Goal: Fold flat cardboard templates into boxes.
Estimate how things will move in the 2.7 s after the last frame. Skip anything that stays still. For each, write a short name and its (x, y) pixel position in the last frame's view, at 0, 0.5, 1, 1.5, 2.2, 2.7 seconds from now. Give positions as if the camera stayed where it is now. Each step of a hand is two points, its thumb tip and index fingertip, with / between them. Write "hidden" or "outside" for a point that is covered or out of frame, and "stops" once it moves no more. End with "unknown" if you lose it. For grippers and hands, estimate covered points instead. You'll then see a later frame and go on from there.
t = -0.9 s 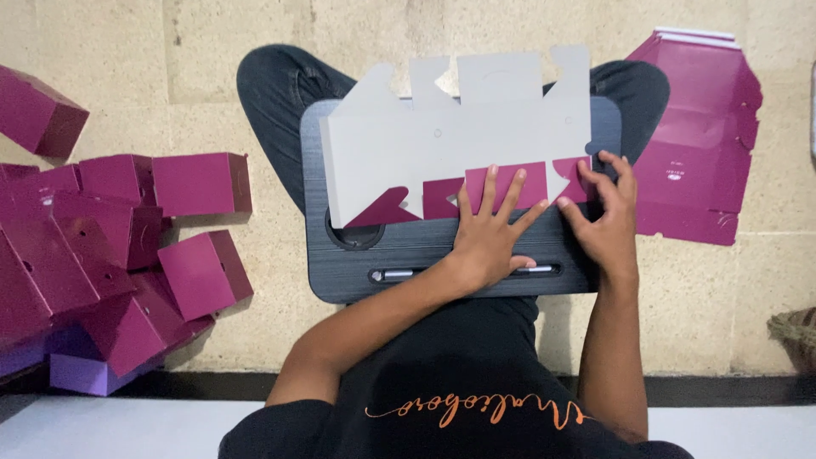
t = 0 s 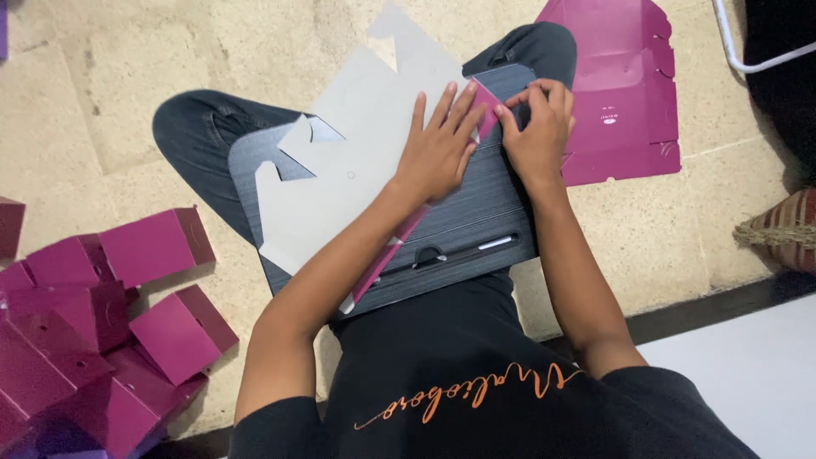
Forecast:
grey and magenta cardboard box template: (376, 159) (364, 159) (373, 152) (374, 153) (379, 146) (389, 120)
left hand: (476, 145)/(482, 111) (453, 129)/(472, 101) (453, 134)/(476, 106) (460, 134)/(476, 109) (464, 116)/(483, 93) (477, 91)/(497, 69)
right hand: (498, 109)/(512, 108) (481, 122)/(492, 118) (484, 137)/(491, 116) (469, 164)/(468, 150) (419, 236)/(410, 219) (385, 288)/(369, 268)

